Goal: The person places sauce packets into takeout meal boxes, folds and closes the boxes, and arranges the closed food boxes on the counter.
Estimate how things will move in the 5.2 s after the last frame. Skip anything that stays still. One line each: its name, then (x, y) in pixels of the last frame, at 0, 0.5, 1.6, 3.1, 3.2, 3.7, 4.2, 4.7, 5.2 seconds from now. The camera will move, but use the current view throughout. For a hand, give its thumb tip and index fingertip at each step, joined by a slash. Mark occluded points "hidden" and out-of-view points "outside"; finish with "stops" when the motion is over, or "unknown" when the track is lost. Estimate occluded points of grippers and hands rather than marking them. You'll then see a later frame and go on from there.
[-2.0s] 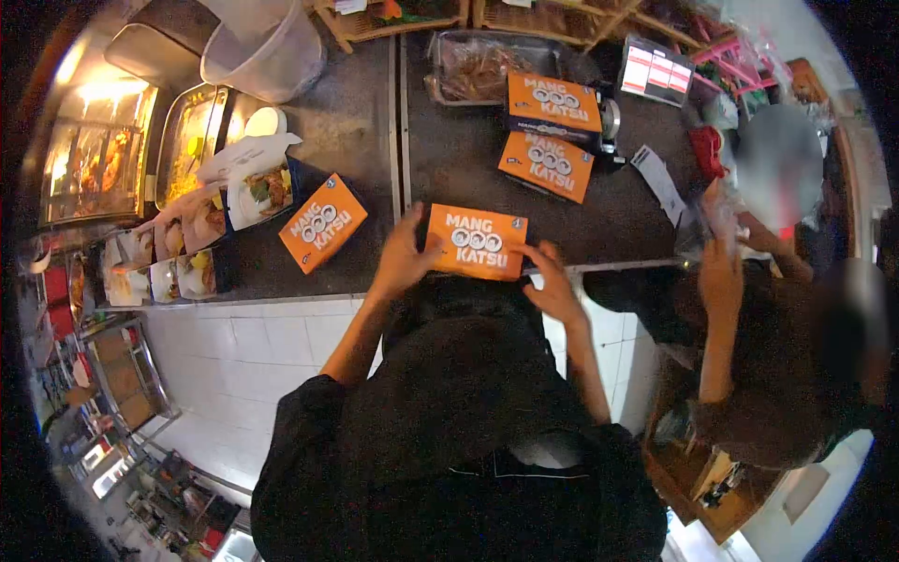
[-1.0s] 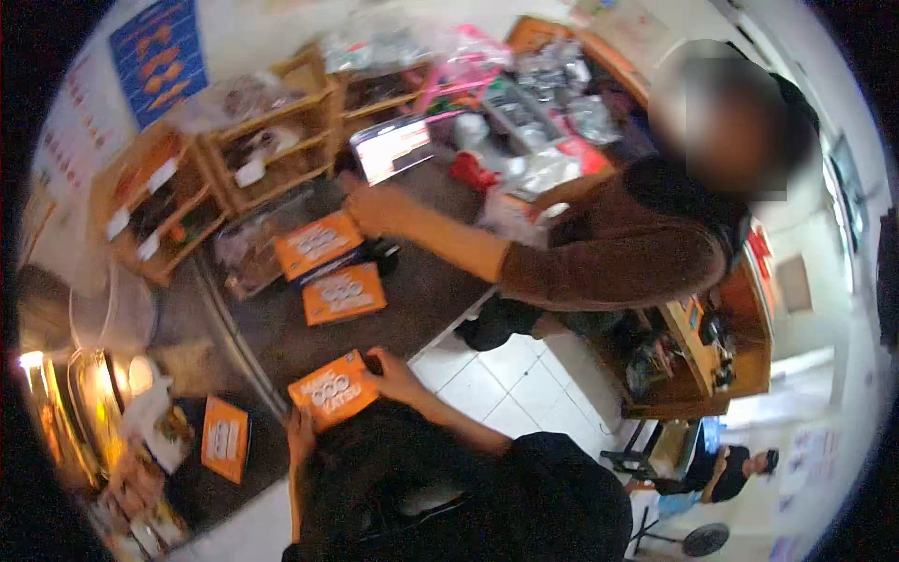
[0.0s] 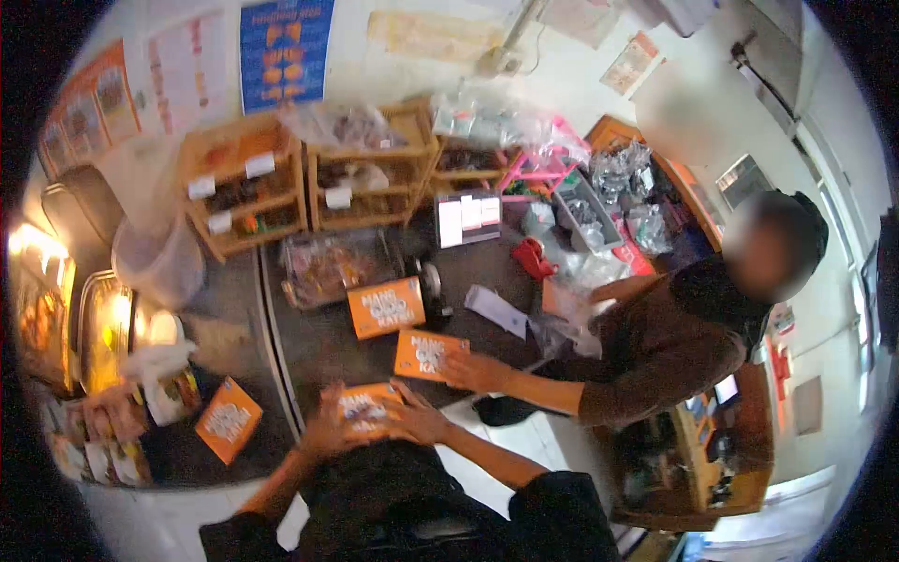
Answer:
orange Mang Katsu meal box: (368, 412) (363, 403) (362, 388) (395, 373) (405, 375) (489, 350) (487, 354) (437, 364) hidden
orange Mang Katsu meal box: (228, 420) (228, 420) (228, 420) (228, 420) (228, 420) (228, 420) (228, 420) (233, 425) (405, 376)
left hand: (369, 446)/(366, 405) (372, 435)/(368, 398) (374, 421)/(373, 388) (398, 402)/(405, 368) (403, 404)/(413, 371) (485, 386)/(489, 351) (487, 385)/(486, 352) (249, 461)/(230, 438) (370, 418)/(380, 399)
right hand: (389, 434)/(372, 415) (362, 356)/(359, 344) (414, 235)/(418, 232) (419, 398)/(416, 405) (415, 394)/(415, 405) (494, 384)/(501, 380) (516, 366)/(516, 363) (337, 421)/(339, 406) (428, 383)/(433, 369)

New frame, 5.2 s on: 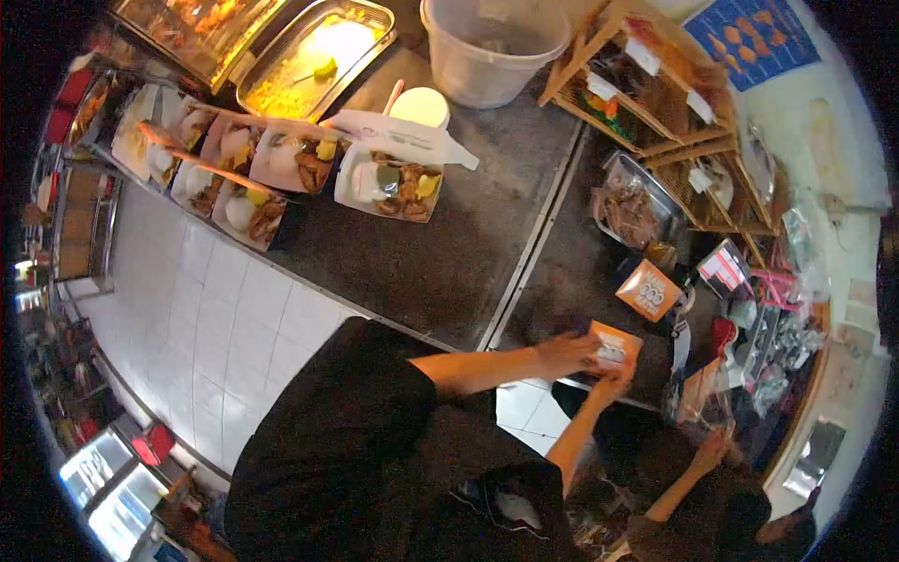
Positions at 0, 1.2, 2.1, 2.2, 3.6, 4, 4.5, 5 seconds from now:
orange Mang Katsu meal box: (391, 180) (456, 198) (528, 256) (519, 245) (494, 283) (484, 276) (469, 279) (482, 286)
clear packet of brown sauce: hidden (552, 236) (578, 297) (554, 278) hidden hidden hidden hidden
left hand: (575, 367)/(597, 361) (429, 237)/(408, 197) (476, 254)/(479, 230) (469, 247)/(463, 216) (441, 264)/(436, 240) (452, 277)/(445, 233) (463, 297)/(476, 258) (452, 313)/(481, 279)
right hand: (615, 366)/(625, 358) (570, 221)/(573, 227) (609, 303)/(594, 291) (601, 292)/(591, 278) (556, 323)/(563, 310) (518, 288)/(543, 276) (473, 323)/(473, 285) (565, 319)/(577, 308)

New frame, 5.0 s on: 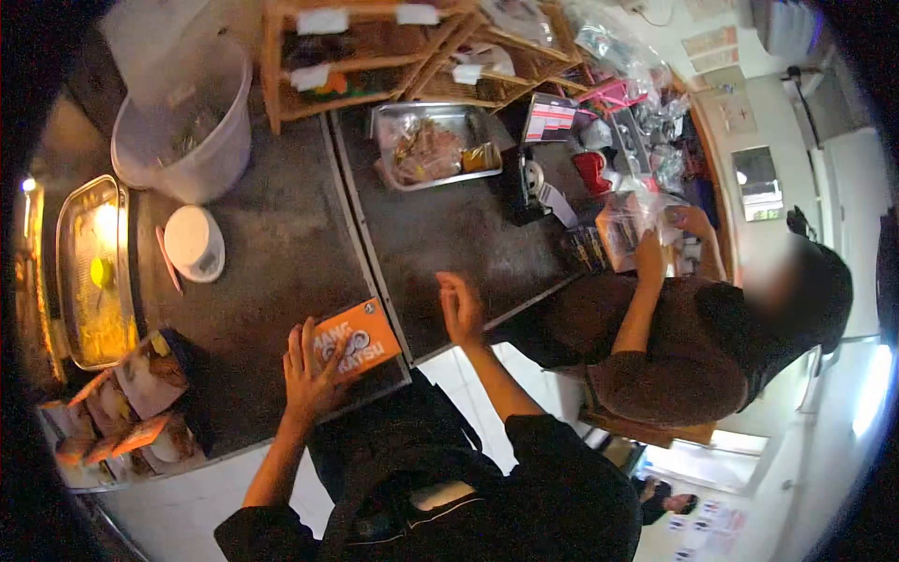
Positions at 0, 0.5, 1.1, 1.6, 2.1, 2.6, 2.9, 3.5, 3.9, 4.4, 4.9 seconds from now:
orange Mang Katsu meal box: (353, 341) (470, 274) (495, 255) (503, 258) (559, 266) (539, 300) (539, 300) hidden hidden hidden hidden
orange Mang Katsu meal box: (155, 372) (155, 372) (155, 372) (155, 372) (155, 372) (155, 372) (166, 351) (261, 374) (265, 356) (288, 371) (288, 384)
left hand: (355, 375)/(347, 334) (455, 309)/(462, 270) (484, 289)/(485, 249) (490, 293)/(503, 247) (555, 308)/(548, 272) (279, 437)/(269, 417) (254, 464)/(242, 447) (282, 400)/(272, 369) (259, 377)/(213, 356) (255, 391)/(249, 373) (281, 398)/(243, 357)
right hand: (443, 294)/(445, 273) (541, 200)/(541, 202) (536, 223)/(530, 228) (497, 282)/(492, 291) (560, 299)/(561, 297) (185, 358)/(194, 343) (196, 342)/(196, 305) (328, 321)/(322, 293) (315, 327)/(324, 307) (333, 328)/(336, 327) (320, 369)/(309, 343)

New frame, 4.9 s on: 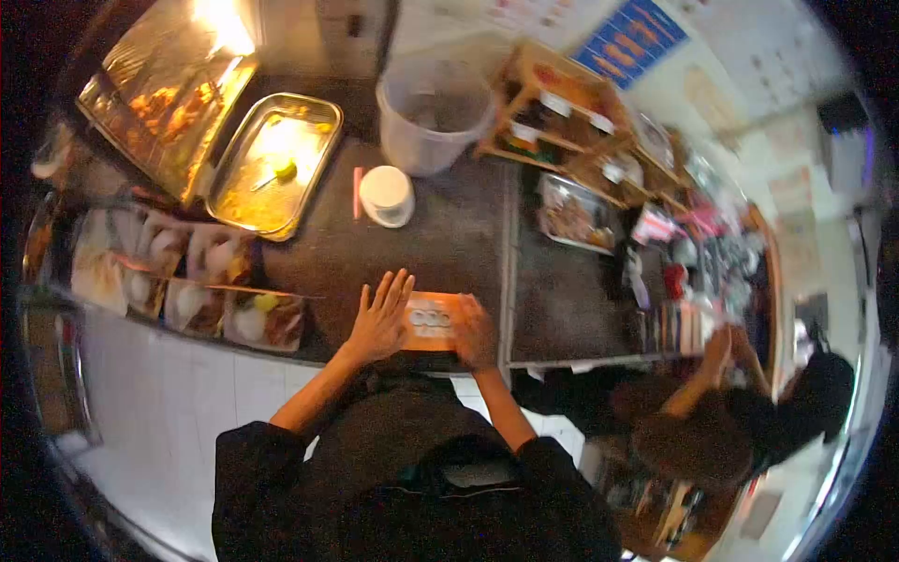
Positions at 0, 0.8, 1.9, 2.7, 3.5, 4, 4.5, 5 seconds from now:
orange Mang Katsu meal box: (433, 322) (465, 319) (584, 303) (603, 315) stops
orange Mang Katsu meal box: (264, 319) (264, 319) (264, 319) (264, 319) (271, 310) (340, 313) (358, 317) (367, 318)
left hand: (415, 332)/(409, 287) (450, 349)/(464, 310) (576, 325)/(591, 300) (603, 339)/(606, 315) (263, 340)/(246, 339) (282, 333)/(258, 317) (333, 312)/(329, 294) (327, 309)/(326, 308)
right hand: (454, 326)/(458, 304) (533, 312)/(538, 295) (624, 306)/(617, 307) (604, 342)/(606, 340) (309, 305)/(295, 259) (386, 323)/(357, 311) (394, 314)/(407, 319) (403, 316)/(415, 316)

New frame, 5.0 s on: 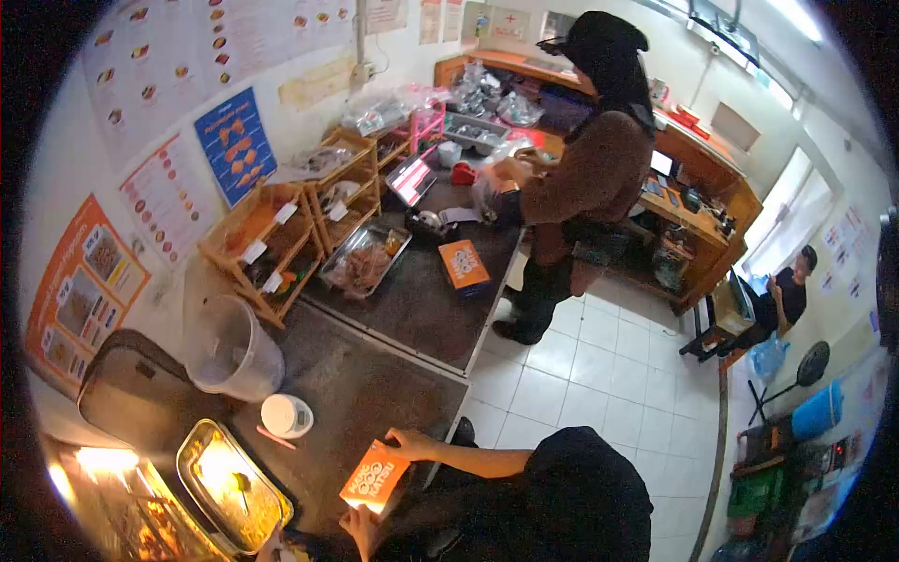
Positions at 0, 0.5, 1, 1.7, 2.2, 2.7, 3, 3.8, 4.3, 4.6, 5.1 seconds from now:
orange Mang Katsu meal box: (464, 264) (464, 264) (464, 264) (474, 251) (487, 225) stops
orange Mang Katsu meal box: (375, 476) (374, 463) (379, 459) (426, 354) (432, 294) (428, 288) (427, 287) (430, 292) (445, 283) stops
orange Mang Katsu meal box: outside outside outside outside outside outside outside outside outside outside (343, 555)
left hand: (359, 503)/(360, 503) (373, 484)/(341, 472) (393, 489)/(372, 462) (443, 383)/(419, 366) (448, 322)/(429, 302) (444, 310)/(426, 293) (445, 308)/(426, 291) (445, 316)/(427, 288) (436, 331)/(421, 321) outside outside
right hand: (378, 450)/(386, 439) (391, 460)/(368, 443) (408, 471)/(384, 472) (473, 277)/(469, 271) (479, 234)/(477, 230) (445, 226)/(448, 229) (460, 231)/(460, 238) (445, 306)/(450, 315) (491, 281)/(496, 280) (429, 351)/(430, 346) (320, 542)/(299, 543)

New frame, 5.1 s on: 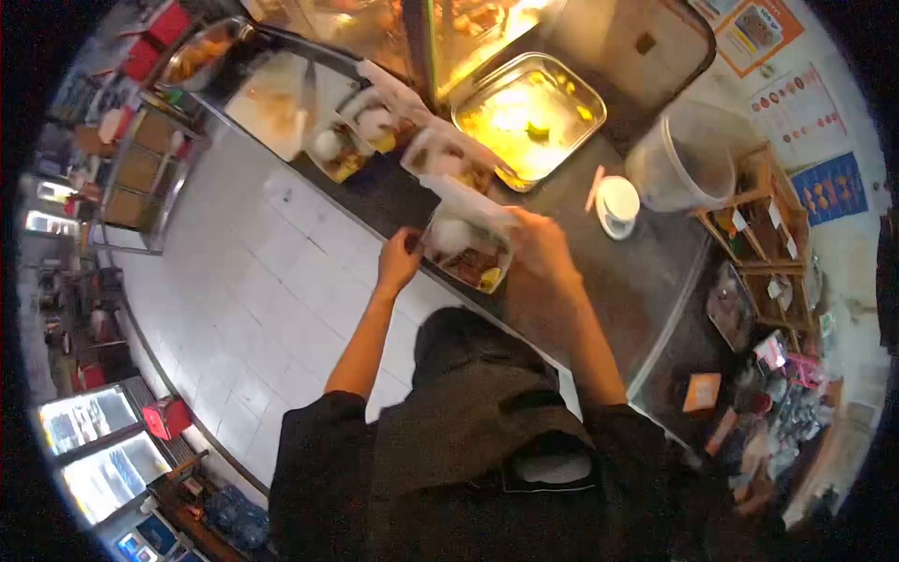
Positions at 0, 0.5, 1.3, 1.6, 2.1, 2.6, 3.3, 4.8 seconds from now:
orange Mang Katsu meal box: (469, 244) (583, 299) (642, 318) (621, 317) (629, 336) (641, 336) (638, 334) (619, 351)
left hand: (417, 236)/(412, 228) (577, 281)/(581, 275) (623, 286)/(629, 262) (615, 306)/(608, 272) (621, 304)/(612, 294) (610, 359)/(615, 345) (640, 296)/(638, 285) (594, 364)/(626, 333)
right hand: (501, 228)/(500, 201) (628, 303)/(622, 282) (672, 332)/(671, 318) (643, 345)/(651, 330) (658, 353)/(646, 350) (673, 360)/(680, 348) (660, 360)/(664, 341) (605, 382)/(620, 353)

